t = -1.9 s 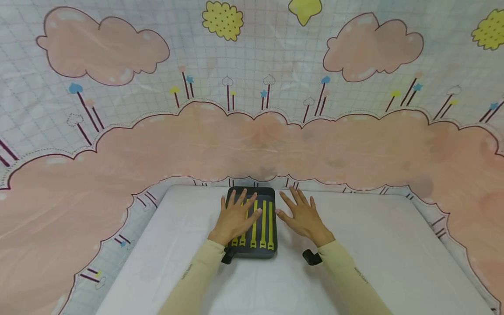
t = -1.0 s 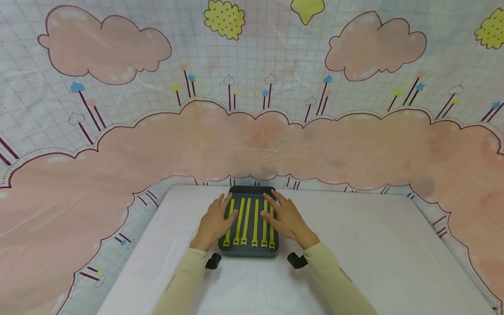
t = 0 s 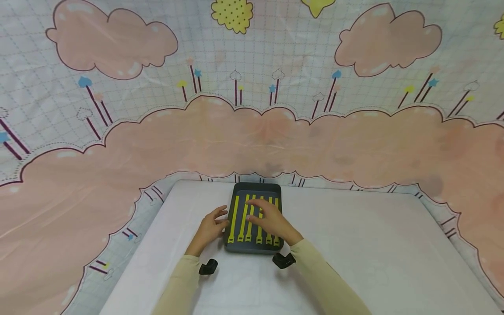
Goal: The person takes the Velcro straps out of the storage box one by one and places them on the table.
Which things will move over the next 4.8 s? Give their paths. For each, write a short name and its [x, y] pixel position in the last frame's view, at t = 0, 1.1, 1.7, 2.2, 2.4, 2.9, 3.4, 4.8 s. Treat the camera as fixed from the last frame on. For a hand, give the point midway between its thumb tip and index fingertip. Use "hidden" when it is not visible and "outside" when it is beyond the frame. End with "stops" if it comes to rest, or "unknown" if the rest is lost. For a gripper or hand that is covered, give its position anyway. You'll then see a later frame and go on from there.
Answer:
right hand: [241, 210] [229, 212] [227, 217] [228, 218] [229, 219] [229, 220] [229, 221] [231, 215]

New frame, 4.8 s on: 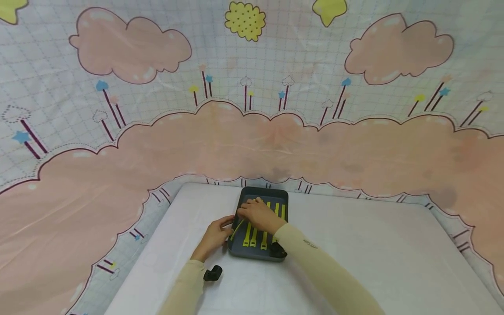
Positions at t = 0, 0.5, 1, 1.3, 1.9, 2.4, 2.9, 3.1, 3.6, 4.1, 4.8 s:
yellow Velcro strap: [242, 220] [248, 213] [257, 201] [265, 198] [285, 201] [293, 205] [304, 208] [303, 210] [300, 214] stops
right hand: [237, 218] [243, 213] [251, 201] [258, 198] [276, 195] [287, 199] [298, 202] [299, 205] [296, 209] [294, 210] [294, 213]

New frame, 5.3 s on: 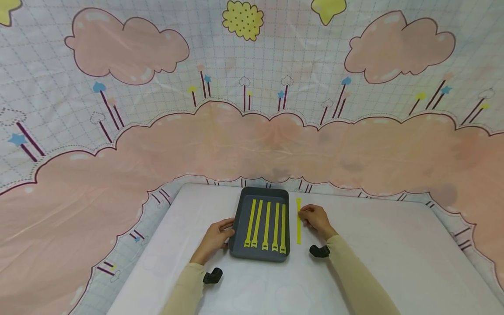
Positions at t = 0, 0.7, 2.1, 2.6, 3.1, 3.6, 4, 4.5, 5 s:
right hand: [294, 212] [299, 211] [287, 219] [273, 222] [263, 224] [253, 225] [247, 221] [246, 218] [245, 217]

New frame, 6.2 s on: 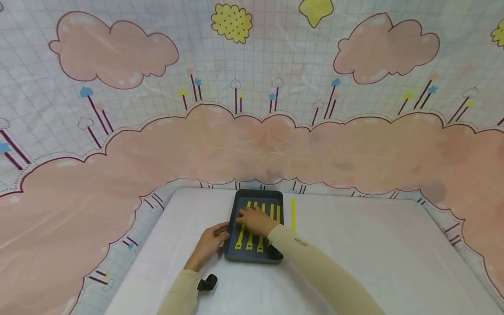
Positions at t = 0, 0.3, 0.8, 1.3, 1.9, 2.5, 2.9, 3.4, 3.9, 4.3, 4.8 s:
yellow Velcro strap: [243, 226] [243, 225] [243, 225] [242, 226] [240, 220] [241, 216] [245, 211] [255, 204] [268, 200] [280, 202] [299, 206]
right hand: [235, 225] [232, 225] [231, 225] [230, 224] [233, 218] [236, 214] [239, 211] [247, 204] [262, 194] [276, 195] [293, 197]

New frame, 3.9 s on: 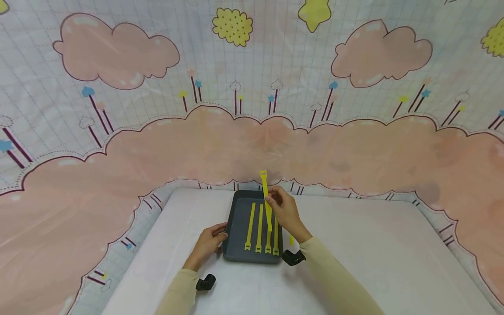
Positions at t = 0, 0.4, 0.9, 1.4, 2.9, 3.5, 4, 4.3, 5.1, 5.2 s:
yellow Velcro strap: [267, 200] [279, 202] [296, 206] [303, 210] [301, 218] [302, 218] [302, 220] stops
right hand: [260, 194] [274, 195] [292, 197] [298, 203] [298, 213] [298, 215] [297, 214] [298, 213] [300, 207] [299, 206]

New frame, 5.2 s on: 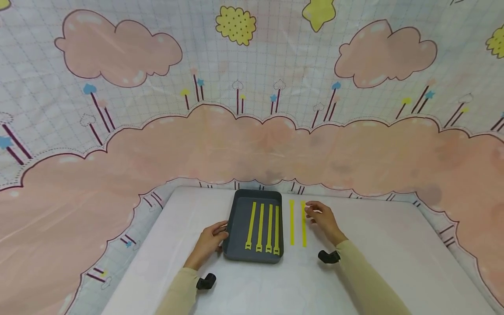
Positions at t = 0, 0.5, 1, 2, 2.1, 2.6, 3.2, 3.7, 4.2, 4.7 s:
right hand: [300, 206] [294, 206] [290, 208] [273, 212] [271, 213] [260, 217] [248, 220] [245, 222] stops

